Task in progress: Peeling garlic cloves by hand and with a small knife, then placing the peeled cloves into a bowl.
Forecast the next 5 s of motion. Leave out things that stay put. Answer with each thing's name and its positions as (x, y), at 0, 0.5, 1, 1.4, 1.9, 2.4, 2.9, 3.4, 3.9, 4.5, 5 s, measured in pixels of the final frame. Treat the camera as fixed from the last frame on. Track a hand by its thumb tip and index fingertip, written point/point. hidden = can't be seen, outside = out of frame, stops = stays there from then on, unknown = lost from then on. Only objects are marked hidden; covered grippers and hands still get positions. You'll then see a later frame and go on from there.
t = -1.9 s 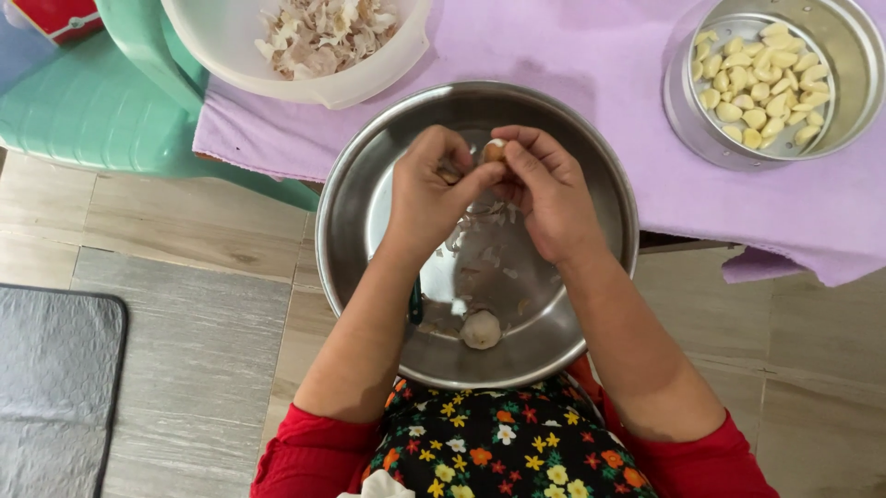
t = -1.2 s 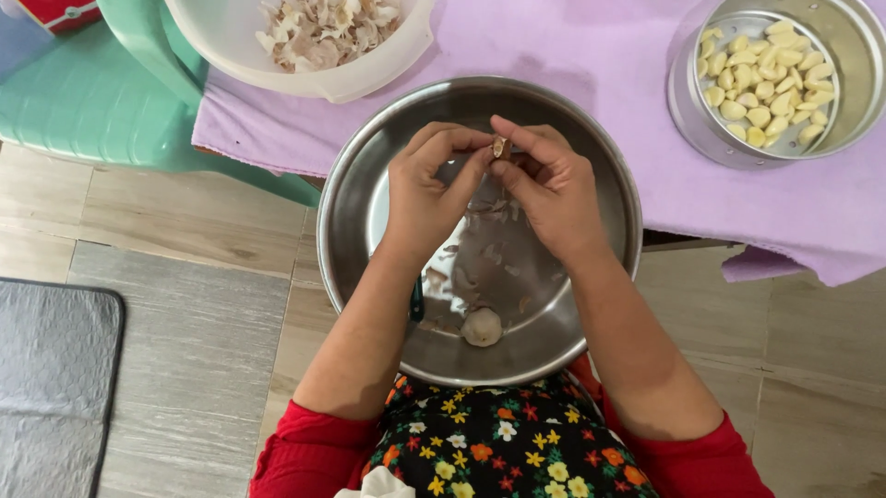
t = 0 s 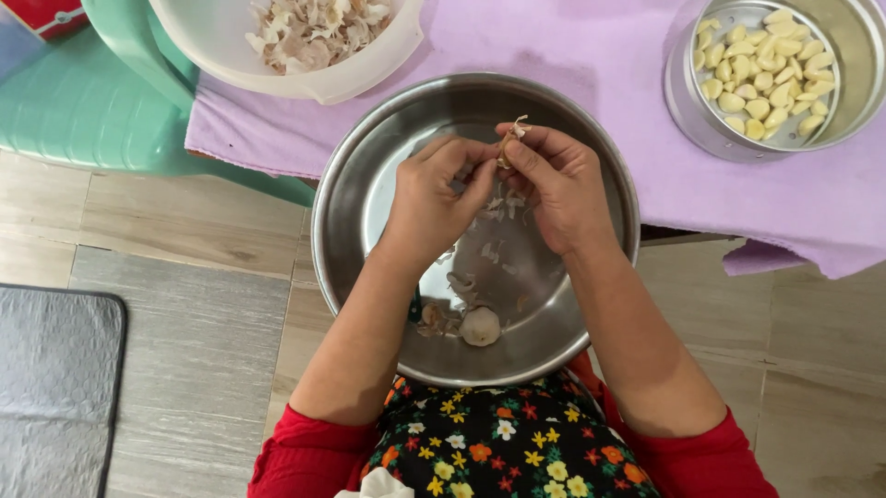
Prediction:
garlic clove: (508, 148) (506, 150) (508, 149) (509, 146) (506, 148) (504, 147) (512, 141) (526, 127) (519, 135) (513, 136) (505, 147)
small knife: (415, 304) (415, 304) (415, 304) (415, 304) (415, 304) (410, 219) (478, 154) (530, 154) (522, 159) (529, 145) (521, 139)
left hand: (492, 160)/(494, 158) (487, 162)/(487, 162) (491, 162)/(494, 159) (493, 160)/(494, 159) (488, 162)/(488, 162) (413, 241)/(394, 216) (442, 172)/(466, 141) (510, 170)/(517, 125) (504, 177)/(514, 141) (500, 169)/(506, 140) (488, 160)/(493, 132)
right hand: (510, 139)/(504, 126) (500, 145)/(498, 133) (506, 142)/(504, 130) (502, 144)/(502, 132) (497, 146)/(499, 134) (516, 134)/(505, 127) (526, 134)/(511, 120) (531, 122)/(520, 108) (518, 133)/(512, 119) (513, 133)/(508, 116) (513, 140)/(509, 125)

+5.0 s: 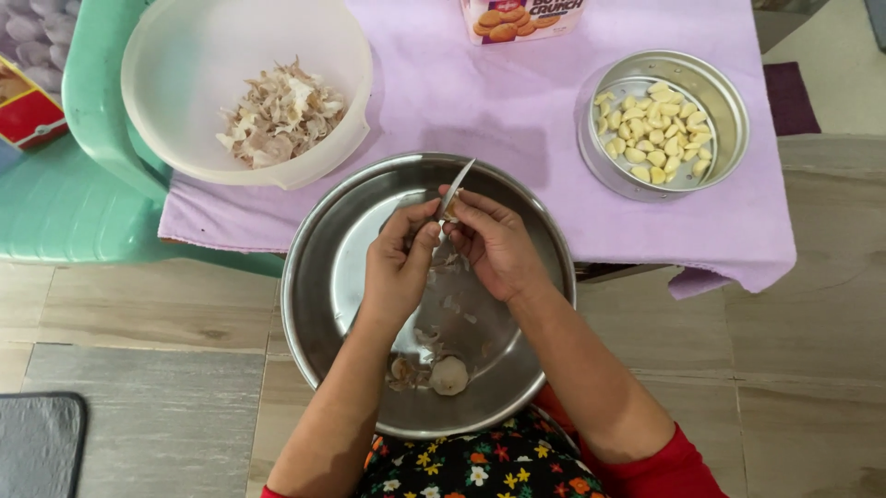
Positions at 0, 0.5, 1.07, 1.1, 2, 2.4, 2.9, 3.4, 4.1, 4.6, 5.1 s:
small knife: (443, 210) (452, 215) (406, 194) (397, 199) (455, 229) (456, 229) (457, 229) (441, 210) (441, 207) (410, 205) (439, 214)
left hand: (433, 223)/(435, 200) (444, 234)/(450, 208) (399, 214)/(400, 189) (389, 212)/(390, 186) (454, 241)/(451, 200) (451, 242)/(454, 205) (454, 237)/(459, 207) (433, 228)/(435, 201) (431, 224)/(436, 195) (405, 216)/(405, 187) (429, 233)/(433, 201)
right hand: (455, 204)/(452, 191) (459, 201)/(454, 187) (460, 207)/(452, 191) (462, 206)/(452, 190) (470, 195)/(459, 185) (470, 195)/(458, 185) (467, 198)/(456, 189) (465, 199)/(458, 190) (466, 203)/(460, 188) (465, 202)/(451, 189) (442, 224)/(452, 199)

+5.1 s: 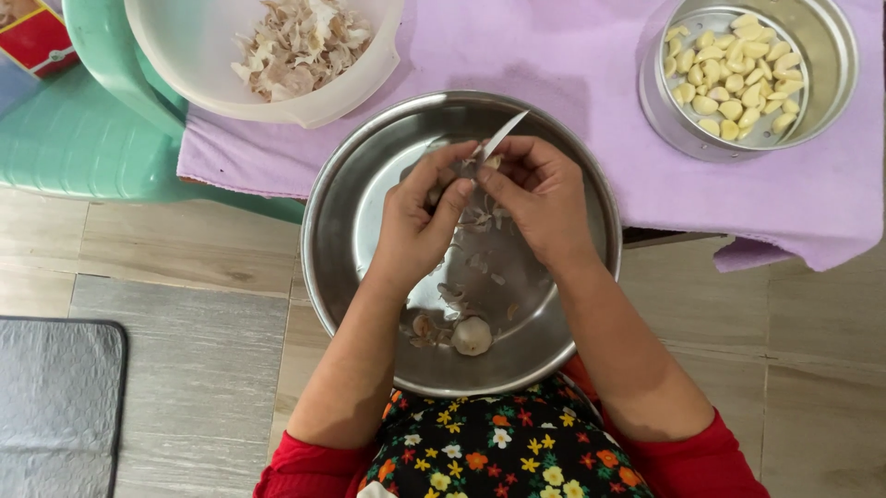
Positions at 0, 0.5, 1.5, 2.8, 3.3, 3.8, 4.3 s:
garlic clove: (491, 163) (491, 154) (494, 154) (496, 151) (485, 161) (474, 172) (469, 169)
small knife: (473, 162) (480, 177) (481, 174) (486, 181) (447, 156) (451, 167) (424, 164)
left hand: (461, 183)/(467, 146) (476, 189)/(481, 148) (473, 183)/(483, 147) (482, 192)/(481, 140) (466, 172)/(458, 156) (456, 180)/(452, 183) (446, 170)/(452, 178)
right hand: (475, 174)/(488, 145) (481, 165)/(490, 138) (485, 162)/(490, 135) (485, 160)/(498, 132) (481, 170)/(488, 139) (471, 181)/(477, 149) (466, 186)/(471, 152)

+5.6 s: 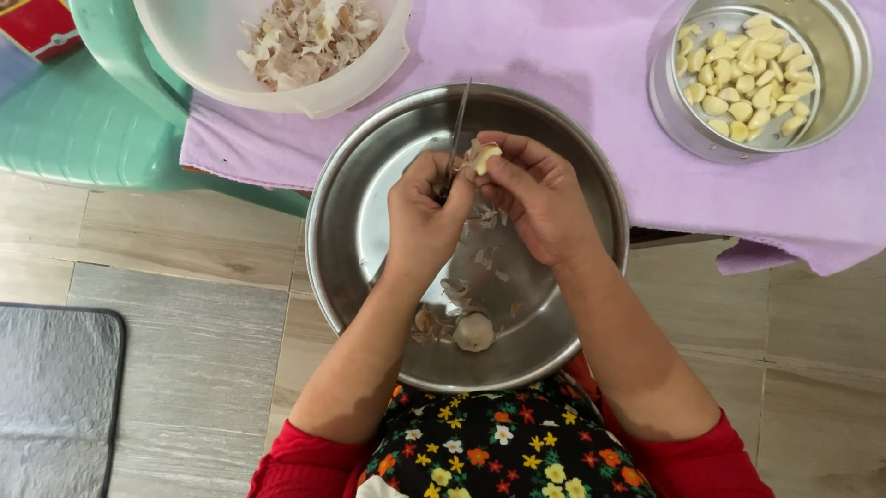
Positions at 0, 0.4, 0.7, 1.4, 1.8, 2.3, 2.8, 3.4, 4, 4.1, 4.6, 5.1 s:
garlic clove: (485, 158) (485, 166) (484, 171) (482, 171) (478, 179) (488, 173) (505, 146) (508, 146) (511, 147) (516, 145) (503, 141) (506, 143)
small knife: (450, 163) (446, 161) (445, 160) (432, 158) (427, 156) (399, 144) (497, 173) (496, 171) (464, 145) (454, 143) (488, 164) (488, 167)
left hand: (461, 170)/(466, 177) (458, 165)/(460, 171) (458, 163)/(457, 170) (447, 166)/(449, 171) (440, 157)/(443, 165) (419, 140)/(417, 149) (493, 186)/(493, 132) (492, 186)/(497, 140) (451, 160)/(461, 123) (442, 156)/(451, 117) (485, 183)/(482, 134) (482, 182)/(486, 139)
right hand: (490, 158)/(484, 137) (473, 171)/(479, 145) (473, 176)/(479, 151) (481, 181)/(475, 152) (475, 191)/(470, 162) (479, 190)/(488, 153) (488, 165)/(505, 134) (495, 164)/(509, 134) (499, 162)/(513, 129) (502, 157)/(517, 125) (494, 160)/(507, 121) (499, 158)/(505, 131)

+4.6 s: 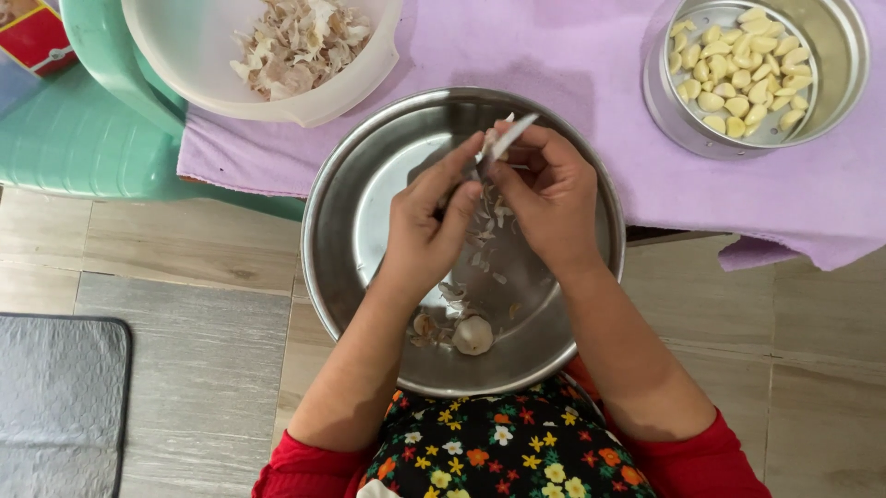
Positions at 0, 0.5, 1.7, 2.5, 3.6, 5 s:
garlic clove: (494, 144) (497, 145) (499, 149) (501, 148) (503, 146) (712, 18)
small knife: (479, 167) (480, 170) (477, 163) (484, 164) (480, 163) (435, 139)
left hand: (476, 186)/(472, 138) (474, 185)/(476, 143) (463, 174)/(481, 143) (476, 181)/(482, 142) (470, 177)/(484, 140) (430, 161)/(431, 117)
right hand: (486, 163)/(498, 123) (490, 160)/(496, 133) (490, 165)/(502, 135) (487, 155)/(497, 131) (493, 163)/(505, 132) (709, 41)/(751, 12)

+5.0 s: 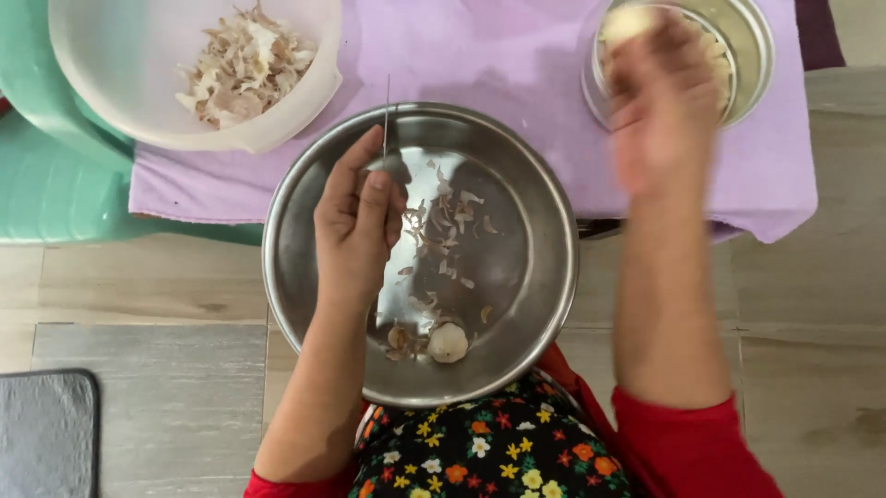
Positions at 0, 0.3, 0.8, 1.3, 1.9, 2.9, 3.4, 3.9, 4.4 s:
small knife: (383, 155) (365, 175) (364, 164) (417, 184) (440, 206) hidden hidden hidden (424, 207)
whole garlic bulb: (446, 343) (446, 343) (439, 346) (469, 160) (464, 153) (490, 98) (476, 118) (460, 139) (444, 160)
left hand: (380, 177)/(378, 134) (360, 176)/(359, 136) (360, 173)/(360, 138) (401, 194)/(412, 152) (432, 220)/(428, 155) (408, 154)/(402, 180) unknown
right hand: (628, 44)/(660, 16) (651, 62)/(684, 7) (454, 353)/(423, 353) (488, 149)/(457, 125) (485, 133)/(451, 123) (491, 68)/(475, 78) unknown

